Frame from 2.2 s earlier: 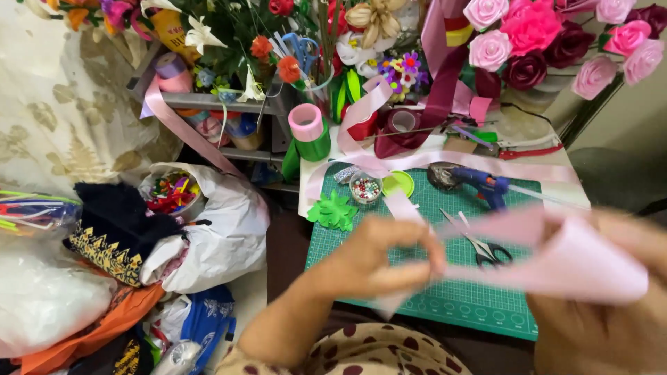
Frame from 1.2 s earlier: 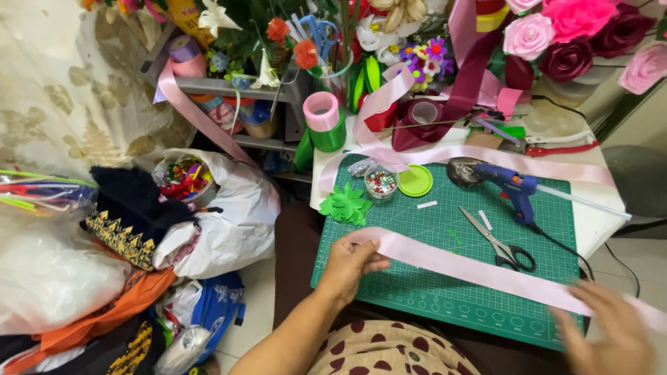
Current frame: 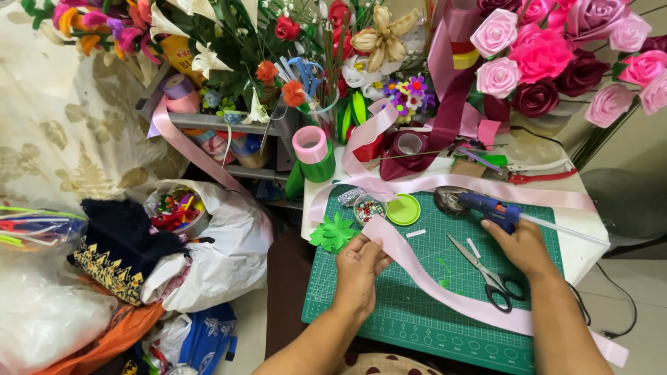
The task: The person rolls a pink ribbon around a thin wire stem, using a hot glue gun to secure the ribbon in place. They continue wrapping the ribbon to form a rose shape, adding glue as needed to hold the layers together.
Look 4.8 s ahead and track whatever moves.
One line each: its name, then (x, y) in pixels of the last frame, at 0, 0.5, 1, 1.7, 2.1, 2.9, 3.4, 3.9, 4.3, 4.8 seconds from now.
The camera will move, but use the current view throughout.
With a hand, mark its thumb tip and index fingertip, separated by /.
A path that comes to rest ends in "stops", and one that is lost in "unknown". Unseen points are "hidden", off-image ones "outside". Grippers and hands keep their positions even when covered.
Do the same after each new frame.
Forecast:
light pink satin ribbon strip: (474, 309) (474, 311) (478, 308) (489, 320) (494, 319) (502, 319) (448, 291) (478, 294) (470, 282) (453, 280)
blue hot glue gun: (493, 209) (563, 202) (612, 241) (452, 287) (450, 286) (452, 288) (461, 283) (498, 208) (492, 208) (492, 210)
left hand: (381, 239)/(384, 229) (378, 243)/(382, 230) (387, 246)/(391, 233) (398, 261)/(406, 248) (399, 261)/(407, 248) (395, 260)/(401, 242) (388, 258)/(392, 245) (380, 254)/(385, 245) (371, 252)/(377, 250) (344, 242)/(347, 246)
right hand: (484, 223)/(492, 228) (556, 219)/(569, 206) (573, 286)/(572, 270) (447, 307)/(462, 276) (446, 306)/(463, 277) (448, 308)/(461, 286) (459, 300)/(466, 286) (493, 221)/(501, 234) (484, 230)/(503, 239) (519, 308)/(512, 292)

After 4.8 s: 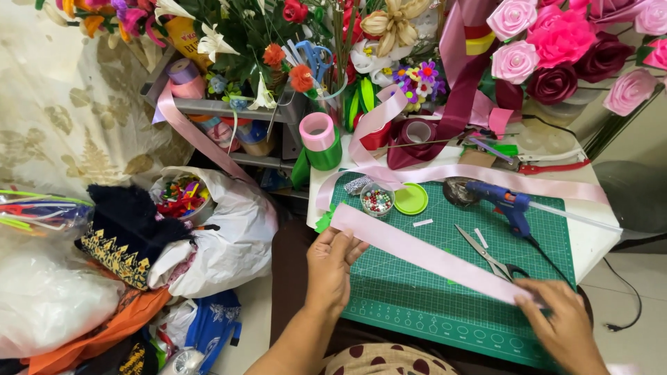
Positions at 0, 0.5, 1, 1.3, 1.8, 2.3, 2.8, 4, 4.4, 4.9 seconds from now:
light pink satin ribbon strip: (459, 270) (474, 305) (514, 325) (500, 316) (494, 302) (491, 295) (494, 299) (497, 301) (499, 300) (506, 306)
left hand: (349, 230)/(353, 233) (346, 231)/(349, 220) (402, 257)/(408, 249) (398, 258)/(404, 245) (390, 255)/(399, 239) (390, 256)/(400, 240) (393, 256)/(402, 241) (392, 253)/(396, 249) stops
right hand: (524, 299)/(517, 282) (571, 327)/(570, 314) (424, 258)/(417, 236) (413, 256)/(410, 233) (412, 258)/(401, 244) (411, 262)/(397, 249) (414, 264)/(396, 251) (401, 263)/(398, 251) (400, 263)/(398, 263) (408, 262)/(404, 267)

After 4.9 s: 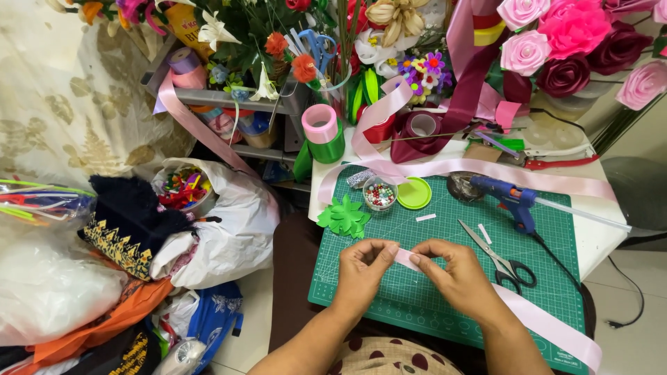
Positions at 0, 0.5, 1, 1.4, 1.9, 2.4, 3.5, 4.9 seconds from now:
light pink satin ribbon strip: (511, 303) (510, 309) (511, 312) (511, 309) (505, 307) (514, 314) (453, 320) (442, 316)
blue hot glue gun: (509, 195) (509, 195) (509, 195) (509, 195) (509, 195) (509, 195) (488, 287) (468, 282)
left hand: (396, 248)/(399, 246) (408, 258)/(405, 251) (411, 256)/(407, 250) (410, 252)/(407, 252) (410, 252)/(412, 256) (401, 249)/(401, 252) (411, 252)/(408, 241) (411, 257)/(411, 246)
right hand: (412, 257)/(407, 262) (410, 262)/(405, 260) (415, 258)/(410, 260) (415, 255)/(413, 257) (414, 256)/(414, 256) (455, 241)/(464, 236) (479, 304)/(487, 282) (462, 302)/(475, 279)

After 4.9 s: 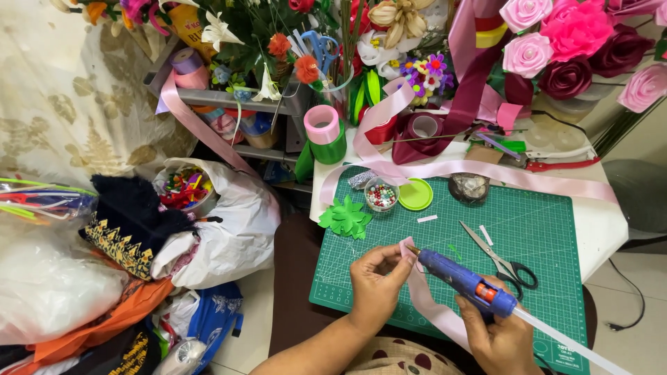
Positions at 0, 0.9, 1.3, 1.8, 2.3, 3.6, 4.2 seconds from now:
light pink satin ribbon strip: (443, 318) (452, 317) (462, 312) (455, 325) (453, 306) (483, 362) (447, 330)
blue hot glue gun: (469, 283) (508, 191) (510, 195) stops
thin green wire stem: (434, 136) (434, 136) (434, 136) (434, 136) (435, 137) (467, 275) (456, 244)
left hand: (412, 258)/(412, 247) (402, 252)/(399, 242) (401, 252)/(397, 246) (431, 271)/(423, 256) (400, 254)/(393, 244) (457, 312)/(432, 288) (439, 288)/(417, 259)
right hand: (463, 303)/(475, 281) (503, 203)/(508, 209) (511, 222)/(535, 219) (443, 290)/(435, 280) (417, 157)/(412, 148) (526, 251)/(530, 251) (443, 279)/(439, 275)

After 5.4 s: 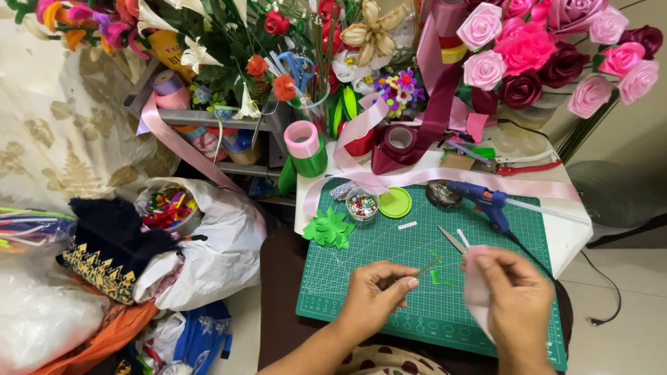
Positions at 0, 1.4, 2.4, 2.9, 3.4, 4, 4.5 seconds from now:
light pink satin ribbon strip: (478, 297) (447, 285) (460, 307) (459, 312) (458, 317) (467, 334) (460, 331)
thin green wire stem: (401, 281) (379, 301) (374, 304) (370, 308) (368, 315) stops
left hand: (417, 282)/(420, 272) (425, 288)/(433, 276) (422, 289)/(433, 278) (421, 288)/(430, 276) (418, 288)/(430, 274) (427, 291)/(435, 284) (424, 294)/(438, 283)
right hand: (477, 259)/(473, 255) (448, 280)/(435, 275) (444, 284)/(436, 279) (442, 280)/(436, 276) (439, 283)/(437, 278) (442, 285)/(436, 282) (451, 273)/(440, 285)

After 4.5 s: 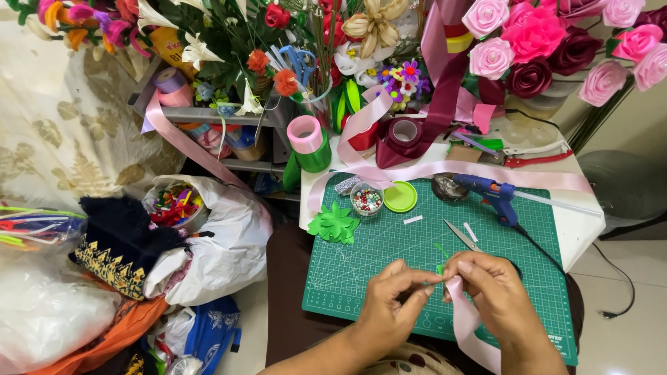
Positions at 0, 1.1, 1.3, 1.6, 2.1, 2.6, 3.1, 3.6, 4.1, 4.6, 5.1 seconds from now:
light pink satin ribbon strip: (465, 325) (481, 325) (481, 326) (480, 327) (467, 328) (455, 321) (453, 312) (453, 312) (449, 315) (448, 318) (451, 311)
thin green wire stem: (370, 314) (364, 313) (366, 315) (366, 315) (363, 308) (355, 304) (363, 310) (363, 310) (356, 302) stops
left hand: (428, 288)/(442, 277) (428, 288)/(437, 276) (433, 287)/(437, 287) (435, 281)/(431, 290) (426, 275)/(422, 281) (422, 270)/(416, 271) (426, 274)/(424, 269) (426, 276)/(429, 263) stops
right hand: (456, 266)/(444, 278) (444, 275)/(447, 289) (442, 279)/(446, 291) (440, 277)/(442, 290) (434, 276)/(428, 284) (432, 271)/(426, 275) (436, 268)/(433, 275) (438, 266)/(434, 274) (438, 267)/(430, 270) stops

